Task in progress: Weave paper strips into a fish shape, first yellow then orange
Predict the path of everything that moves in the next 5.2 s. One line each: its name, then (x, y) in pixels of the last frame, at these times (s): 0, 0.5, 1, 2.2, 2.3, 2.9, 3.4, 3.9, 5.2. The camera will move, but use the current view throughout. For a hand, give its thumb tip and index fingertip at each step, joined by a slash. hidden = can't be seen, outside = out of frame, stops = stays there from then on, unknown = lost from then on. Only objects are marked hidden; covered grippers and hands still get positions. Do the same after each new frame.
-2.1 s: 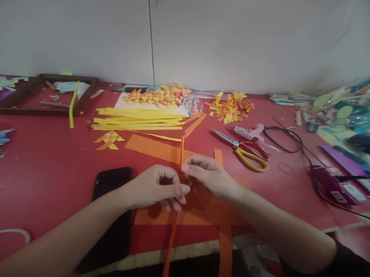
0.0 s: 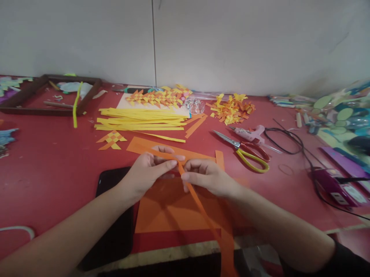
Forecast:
long folded orange paper strip: (198, 202) (201, 195) (210, 196) (210, 221) (210, 221) (210, 223) (207, 209) (200, 190) (161, 148)
left hand: (180, 160)/(171, 155) (174, 151)/(167, 149) (171, 150)/(163, 147) (186, 178)/(178, 163) (187, 178)/(179, 164) (186, 179)/(179, 170) (173, 157)/(164, 154) (183, 160)/(178, 167) (182, 162)/(178, 167)
right hand: (181, 173)/(188, 179) (189, 190)/(196, 190) (186, 173)/(190, 174) (184, 171)/(186, 173) (184, 172)/(186, 173) (184, 176)/(187, 177) (185, 176)/(188, 176) (186, 174)/(189, 175) (187, 173)/(191, 174)

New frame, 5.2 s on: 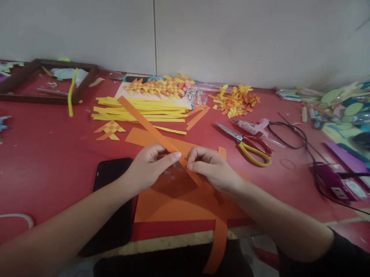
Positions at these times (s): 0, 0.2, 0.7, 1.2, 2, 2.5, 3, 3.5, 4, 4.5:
long folded orange paper strip: (161, 139) (149, 132) (164, 148) (171, 154) (195, 181) (209, 185) (216, 201) (214, 210) (209, 199) (173, 154)
flat orange paper strip: (221, 213) (221, 213) (221, 213) (221, 204) (221, 192) stops
left hand: (183, 153)/(178, 158) (162, 133)/(157, 140) (174, 147)/(172, 153) (175, 152)/(174, 159) (192, 171)/(182, 172) (173, 144)/(168, 145) (187, 168)/(181, 156) (188, 176)/(184, 164) (178, 156)/(169, 147) (147, 127)/(134, 130)
right hand: (187, 165)/(192, 166) (188, 170)/(193, 169) (201, 152)/(202, 157) (227, 161)/(221, 159) (187, 158)/(194, 165) (197, 175)/(208, 176) (186, 164)/(189, 166) (189, 174)/(190, 174) (187, 168)/(191, 168) (190, 167)/(193, 167)

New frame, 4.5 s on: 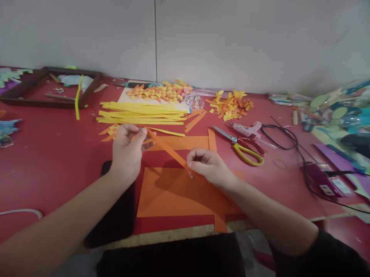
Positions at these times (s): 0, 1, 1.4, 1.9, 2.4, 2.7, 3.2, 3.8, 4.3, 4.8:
long folded orange paper strip: (173, 153) (152, 135) (165, 149) (185, 191) (211, 174) (213, 171) (212, 169) (212, 185) (207, 200) (200, 211)
left hand: (149, 129)/(138, 131) (149, 129)/(148, 132) (153, 133)/(152, 136) (191, 183)/(181, 190) (178, 151)/(175, 141) (178, 152)/(177, 141) (177, 151)/(175, 140) (178, 160)/(178, 155) (179, 158)/(177, 153) (189, 168)/(182, 167)
right hand: (188, 165)/(191, 165) (190, 166)/(192, 165) (201, 152)/(203, 154) (182, 162)/(190, 170) (194, 164)/(201, 170) (196, 161)/(203, 169) (198, 160)/(205, 169) (187, 160)/(183, 173) (182, 165)/(190, 170) (183, 162)/(188, 167)

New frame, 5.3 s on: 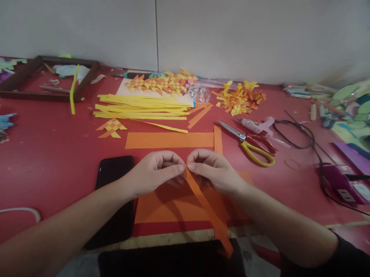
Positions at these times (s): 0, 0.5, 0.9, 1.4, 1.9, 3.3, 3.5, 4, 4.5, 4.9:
long folded orange paper strip: (212, 215) (207, 222) (206, 222) (204, 222) (204, 221) (202, 221) (203, 220) (194, 226) (196, 225) (197, 221)
left hand: (189, 168)/(185, 170) (190, 171)/(184, 175) (190, 174)/(184, 175) (191, 172)/(184, 175) (192, 170)/(185, 174) (187, 165)/(181, 172) (186, 163)/(182, 171) (190, 171)/(181, 178) (191, 171)/(180, 176) (189, 168)/(178, 174)
right hand: (186, 164)/(190, 167) (187, 169)/(192, 171) (187, 170)/(192, 172) (186, 172)/(193, 174) (189, 167)/(195, 171) (190, 169)/(197, 173) (190, 167)/(199, 172) (189, 170)/(198, 174) stops

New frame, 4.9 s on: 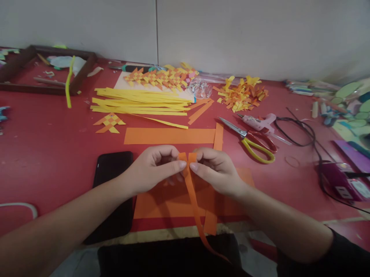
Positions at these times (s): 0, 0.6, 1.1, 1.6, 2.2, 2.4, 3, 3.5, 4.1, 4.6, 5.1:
long folded orange paper strip: (197, 217) (196, 215) (194, 215) (195, 213) (196, 209) (199, 205) (198, 203) (197, 200) (202, 197) (193, 193) (199, 192)
left hand: (189, 164)/(178, 170) (193, 170)/(181, 172) (188, 161)/(177, 169) (190, 167)/(182, 174) (187, 161)/(180, 169) (191, 169)/(186, 174) (188, 164)/(184, 172) (190, 169)/(187, 176) (190, 167)/(188, 175) (190, 168)/(186, 173) (192, 170)/(189, 177)
right hand: (188, 165)/(199, 170) (191, 160)/(201, 166) (189, 163)/(201, 169) (191, 161)/(196, 170) (191, 160)/(199, 167) (192, 159)/(199, 167) (191, 161)/(199, 169) (192, 165)/(198, 173) (192, 161)/(200, 169) (190, 164)/(198, 171) (191, 158)/(197, 167)

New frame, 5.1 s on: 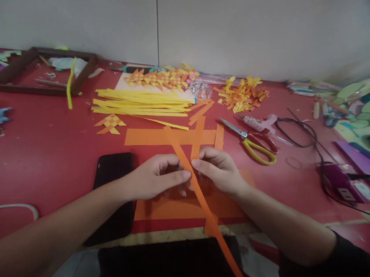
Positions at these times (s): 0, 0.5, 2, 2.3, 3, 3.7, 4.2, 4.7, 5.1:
long folded orange paper strip: (199, 194) (196, 190) (195, 191) (196, 191) (192, 188) (193, 186) (194, 183) (190, 181) (193, 182)
left hand: (193, 172)/(190, 178) (192, 170)/(189, 175) (189, 169)/(186, 177) (187, 167)/(187, 173) (193, 169)/(187, 176) (194, 171)/(187, 185) (191, 166)/(188, 180) (192, 170)/(189, 178) (191, 172)/(189, 182)
right hand: (192, 160)/(198, 169) (189, 166)/(197, 172) (189, 165)/(198, 172) (192, 162)/(200, 169) (187, 169)/(198, 175) (191, 167)/(198, 179) (193, 163)/(200, 174) (190, 171)/(201, 182) (191, 161)/(199, 173)

